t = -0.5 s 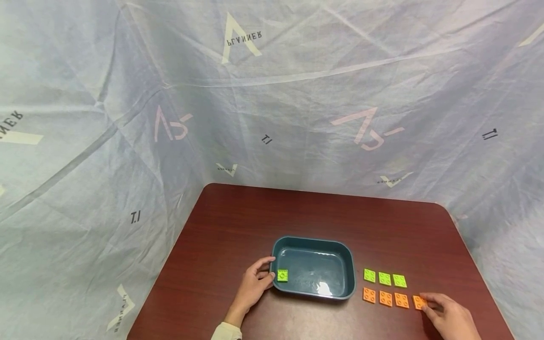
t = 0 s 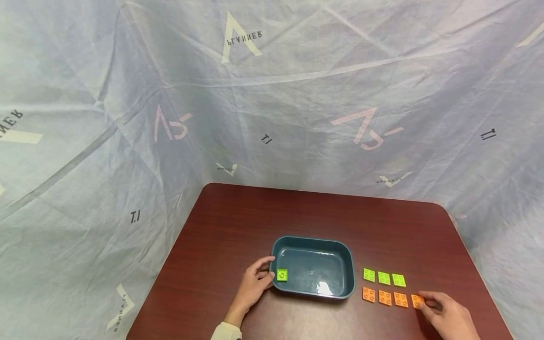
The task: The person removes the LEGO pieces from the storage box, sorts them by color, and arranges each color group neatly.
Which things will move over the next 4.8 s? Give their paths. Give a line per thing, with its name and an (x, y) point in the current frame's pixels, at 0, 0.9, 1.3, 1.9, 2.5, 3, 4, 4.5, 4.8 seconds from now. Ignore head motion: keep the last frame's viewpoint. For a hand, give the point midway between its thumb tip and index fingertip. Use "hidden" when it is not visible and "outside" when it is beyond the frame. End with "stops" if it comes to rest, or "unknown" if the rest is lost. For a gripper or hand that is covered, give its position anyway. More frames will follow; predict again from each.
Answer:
right hand: (418, 301) (388, 276) (368, 268) (346, 264) (317, 265) (296, 269) (280, 275) (283, 273) (284, 268)

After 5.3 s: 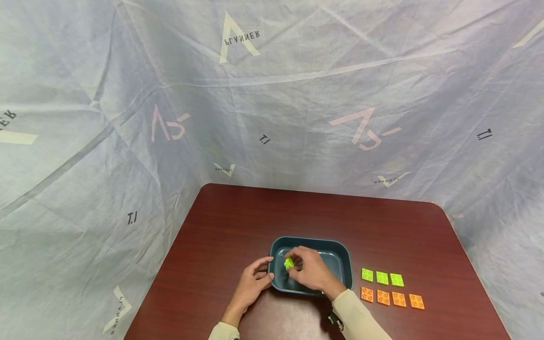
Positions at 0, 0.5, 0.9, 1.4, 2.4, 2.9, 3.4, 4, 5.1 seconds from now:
lime green square LEGO piece: (290, 263) (293, 263) (297, 259) (306, 255) (334, 255) (357, 257) (373, 260) (393, 265) (415, 274)
right hand: (288, 266) (292, 266) (297, 261) (304, 259) (334, 262) (356, 260) (374, 263) (393, 268) (417, 277)

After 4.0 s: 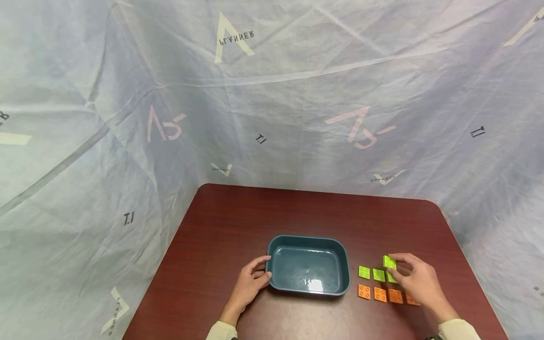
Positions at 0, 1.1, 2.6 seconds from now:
lime green square LEGO piece: (389, 263) (411, 271) (409, 278)
right hand: (389, 266) (414, 274) (409, 282)

